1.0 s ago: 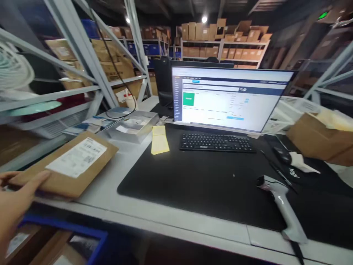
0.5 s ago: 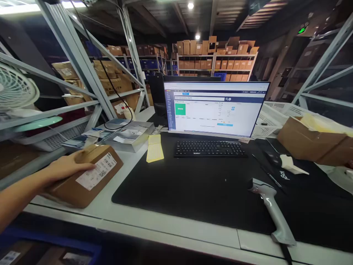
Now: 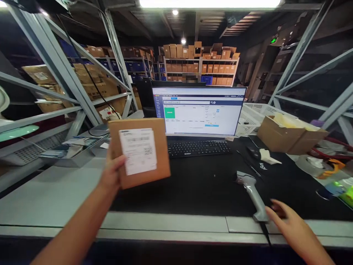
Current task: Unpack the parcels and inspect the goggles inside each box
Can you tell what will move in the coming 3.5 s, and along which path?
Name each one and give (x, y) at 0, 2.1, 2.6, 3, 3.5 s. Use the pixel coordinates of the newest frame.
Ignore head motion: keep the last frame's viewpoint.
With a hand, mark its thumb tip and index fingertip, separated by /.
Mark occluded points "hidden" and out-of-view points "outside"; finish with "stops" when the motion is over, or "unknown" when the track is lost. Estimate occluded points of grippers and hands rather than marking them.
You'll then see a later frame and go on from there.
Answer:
taped cardboard parcel with white label: (140, 152) (181, 163) (181, 158) (169, 147) (175, 152)
gray barcode scanner: (252, 193) (303, 188) (303, 194) stops
left hand: (130, 155)/(122, 140) (164, 159)/(172, 157) (165, 169)/(164, 151) (149, 156)/(154, 149) (154, 158)/(159, 152)
right hand: (270, 207)/(272, 206) (284, 175)/(293, 182) (195, 153)/(198, 144) (203, 141)/(199, 140) (204, 149)/(202, 144)

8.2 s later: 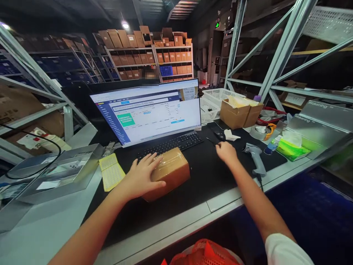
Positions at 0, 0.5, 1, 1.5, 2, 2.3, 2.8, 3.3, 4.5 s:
taped cardboard parcel with white label: (165, 174) (162, 184) (156, 186) stops
black utility knife: (213, 143) (216, 146) (226, 149) (184, 199) (183, 195) (203, 159) (183, 199) (184, 194) (183, 195)
left hand: (163, 179)/(162, 156) (159, 203)/(171, 172) (170, 210)/(176, 189) (169, 205)/(170, 180) (170, 203)/(170, 181) (170, 204)/(170, 180) (168, 206)/(167, 175) (169, 206)/(168, 175) (171, 204)/(170, 176)
right hand: (215, 146)/(215, 146) (217, 146)/(220, 146) (230, 153)/(227, 155) (203, 200)/(197, 191) (201, 192)/(196, 184) (216, 165)/(214, 160) (202, 198)/(197, 191) (202, 193)/(197, 186) (199, 193)/(193, 187)

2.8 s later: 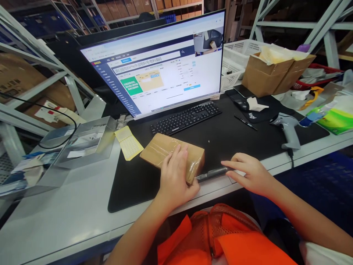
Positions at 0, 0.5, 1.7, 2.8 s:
taped cardboard parcel with white label: (173, 156) (173, 155) (173, 156) (134, 184)
black utility knife: (213, 174) (214, 169) (212, 170) (163, 158)
left hand: (191, 177)/(189, 148) (191, 177)/(190, 148) (193, 175)/(193, 148) (100, 186)/(105, 179)
right hand: (228, 171)/(221, 164) (228, 166)/(221, 159) (224, 167)/(217, 160) (168, 154)/(170, 157)

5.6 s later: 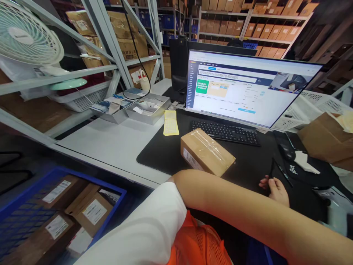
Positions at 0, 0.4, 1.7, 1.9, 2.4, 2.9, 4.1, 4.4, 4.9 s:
taped cardboard parcel with white label: (206, 153) (206, 153) (207, 150) (208, 151) (210, 149) (210, 151) (222, 150) stops
black utility knife: (271, 174) hidden (245, 161) (265, 161) (238, 176) (272, 157) (229, 157) (223, 156) (235, 153)
right hand: (268, 177)/(266, 179) (268, 184)/(267, 179) (261, 168)/(257, 164) (275, 168)/(273, 166) (251, 181)/(247, 175) (275, 164)/(276, 162) (241, 165)/(235, 158) (236, 162)/(231, 157) (251, 161)/(245, 154)

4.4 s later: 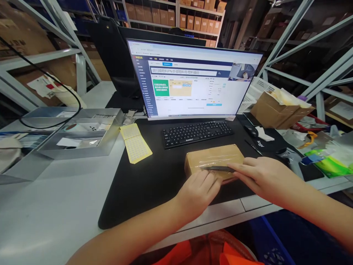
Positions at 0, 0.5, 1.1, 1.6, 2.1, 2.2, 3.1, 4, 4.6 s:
taped cardboard parcel with white label: (215, 163) (217, 163) (218, 163) (224, 162) (218, 168) stops
black utility knife: (220, 169) (231, 161) (237, 166) (261, 150) hidden hidden hidden hidden hidden
left hand: (215, 187)/(221, 179) (218, 193)/(221, 178) (217, 193)/(221, 178) (222, 174)/(221, 170) (223, 159)/(232, 142) (223, 160)/(232, 143) (224, 159)/(235, 144) (227, 156)/(230, 152) (223, 153)/(229, 143)
right hand: (237, 173)/(227, 166) (252, 166)/(241, 159) (259, 176)/(247, 166) (272, 161)/(266, 155) (243, 161)/(232, 147) (242, 161)/(232, 147) (242, 162)/(233, 147) (243, 159)/(234, 145) (255, 156)/(240, 154)

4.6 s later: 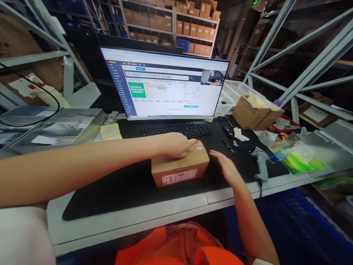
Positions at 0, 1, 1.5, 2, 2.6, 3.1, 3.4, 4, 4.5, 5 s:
black utility knife: hidden (210, 158) (209, 154) (221, 152) (148, 162) (150, 162) (141, 160) (217, 153) (221, 158) (221, 158)
left hand: (185, 151)/(195, 142) (187, 153)/(188, 147) (186, 153)/(186, 150) (174, 138)/(178, 140) (163, 171)/(155, 149) (162, 172)/(156, 150) (163, 172)/(156, 150) (161, 172)/(156, 149) (187, 157)/(194, 145) (184, 135)/(185, 137)
right hand: (217, 154)/(208, 153) (222, 166)/(219, 157) (222, 158)/(220, 153) (234, 160)/(230, 153) (173, 164)/(171, 160) (181, 164)/(179, 160) (171, 163)/(172, 158) (231, 158)/(233, 155) (205, 154)/(206, 143) (201, 161)/(200, 152)

